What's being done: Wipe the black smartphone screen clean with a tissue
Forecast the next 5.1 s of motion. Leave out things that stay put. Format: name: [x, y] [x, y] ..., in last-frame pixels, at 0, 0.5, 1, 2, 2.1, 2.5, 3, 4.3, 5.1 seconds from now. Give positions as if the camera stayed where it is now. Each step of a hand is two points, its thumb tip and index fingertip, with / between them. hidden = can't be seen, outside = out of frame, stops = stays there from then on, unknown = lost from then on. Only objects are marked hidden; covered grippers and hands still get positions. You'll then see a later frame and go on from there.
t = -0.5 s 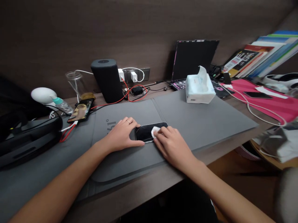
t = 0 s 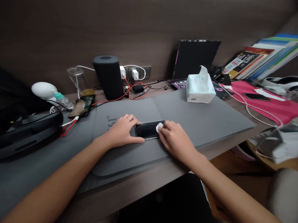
crumpled white tissue: [159, 128] [168, 128] [153, 130] [187, 114] [225, 105] [149, 132] [153, 131] [148, 134] [149, 131]
right hand: [159, 132]/[160, 135] [169, 132]/[166, 134] [156, 136]/[151, 133] [171, 147]/[163, 139] [171, 146]/[163, 138] [153, 137]/[145, 133] [158, 138]/[149, 132] [151, 143]/[144, 134] [156, 131]/[149, 131]

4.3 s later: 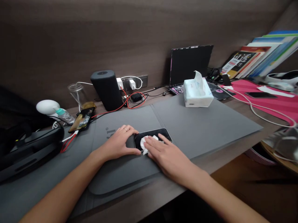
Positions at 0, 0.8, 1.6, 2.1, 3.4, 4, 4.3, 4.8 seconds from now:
crumpled white tissue: [147, 144] [147, 141] [157, 137] [152, 140] [164, 134] [158, 137] [154, 137] [164, 135]
right hand: [150, 154]/[143, 144] [155, 140]/[148, 141] [160, 139]/[157, 140] [157, 141]/[155, 142] [165, 136]/[163, 138] [162, 138]/[158, 139] [156, 140]/[155, 141] [166, 136]/[163, 137]

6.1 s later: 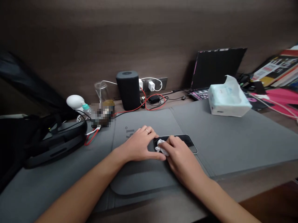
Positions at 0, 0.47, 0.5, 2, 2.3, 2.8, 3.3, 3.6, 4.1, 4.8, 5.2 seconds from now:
crumpled white tissue: [161, 147] [164, 148] [165, 149] [182, 150] [182, 150] [164, 149] [184, 143] [156, 146] [183, 145] [164, 146] [163, 145]
left hand: [165, 159]/[159, 140] [164, 151]/[158, 140] [163, 151]/[158, 140] [162, 160]/[160, 139] [162, 160]/[160, 140] [162, 159]/[159, 140] [161, 159]/[159, 140] [159, 157]/[159, 141] [163, 158]/[158, 140] [164, 147]/[159, 140] [164, 145]/[159, 139]
right hand: [166, 152]/[160, 151] [166, 156]/[162, 149] [166, 158]/[163, 149] [192, 161]/[177, 149] [190, 162]/[178, 152] [172, 157]/[160, 151] [189, 151]/[180, 148] [162, 155]/[156, 155] [188, 151]/[179, 149] [164, 148]/[163, 150] [164, 147]/[156, 140]

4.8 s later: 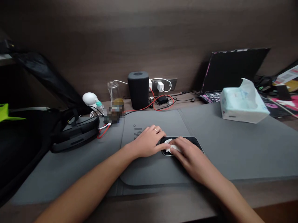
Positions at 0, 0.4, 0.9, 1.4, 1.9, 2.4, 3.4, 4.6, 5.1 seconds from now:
crumpled white tissue: [171, 146] [171, 145] [193, 147] [167, 146] [174, 148] [189, 144] [182, 146] [187, 150] [192, 149]
left hand: [171, 147]/[166, 139] [171, 145]/[167, 139] [173, 157]/[167, 139] [171, 160]/[167, 140] stops
right hand: [171, 147]/[170, 150] [171, 146]/[164, 140] [196, 145]/[192, 148] [172, 146]/[173, 151] [177, 146]/[180, 152] [189, 142]/[196, 148] [182, 143]/[187, 150] [191, 153]/[186, 142] [190, 152]/[187, 144]

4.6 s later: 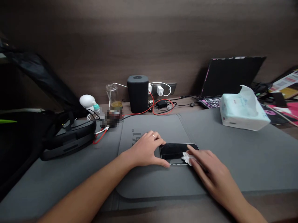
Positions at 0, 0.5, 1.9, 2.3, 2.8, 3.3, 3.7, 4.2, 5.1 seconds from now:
crumpled white tissue: [187, 158] [192, 157] [204, 174] [210, 178] [209, 177] [209, 176] [209, 180] [212, 188] [200, 165]
right hand: [191, 161]/[185, 149] [190, 160]/[187, 151] [201, 160]/[212, 177] [206, 160]/[216, 179] [205, 162]/[222, 183] [208, 163]/[212, 179] [208, 165]/[211, 180] [211, 172]/[216, 191] [205, 165]/[203, 167]

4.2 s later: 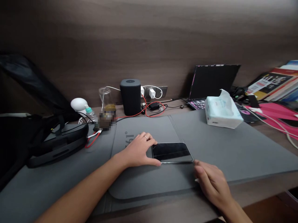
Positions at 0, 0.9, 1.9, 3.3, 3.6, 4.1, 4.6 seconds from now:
crumpled white tissue: [197, 180] [187, 160] [156, 152] [159, 148] [169, 149] [168, 150] [196, 137]
right hand: [196, 166]/[201, 182] [191, 160]/[189, 162] [162, 154]/[155, 156] [163, 151]/[163, 156] [175, 150]/[172, 156] [173, 153]/[167, 155] [196, 139]/[191, 137]

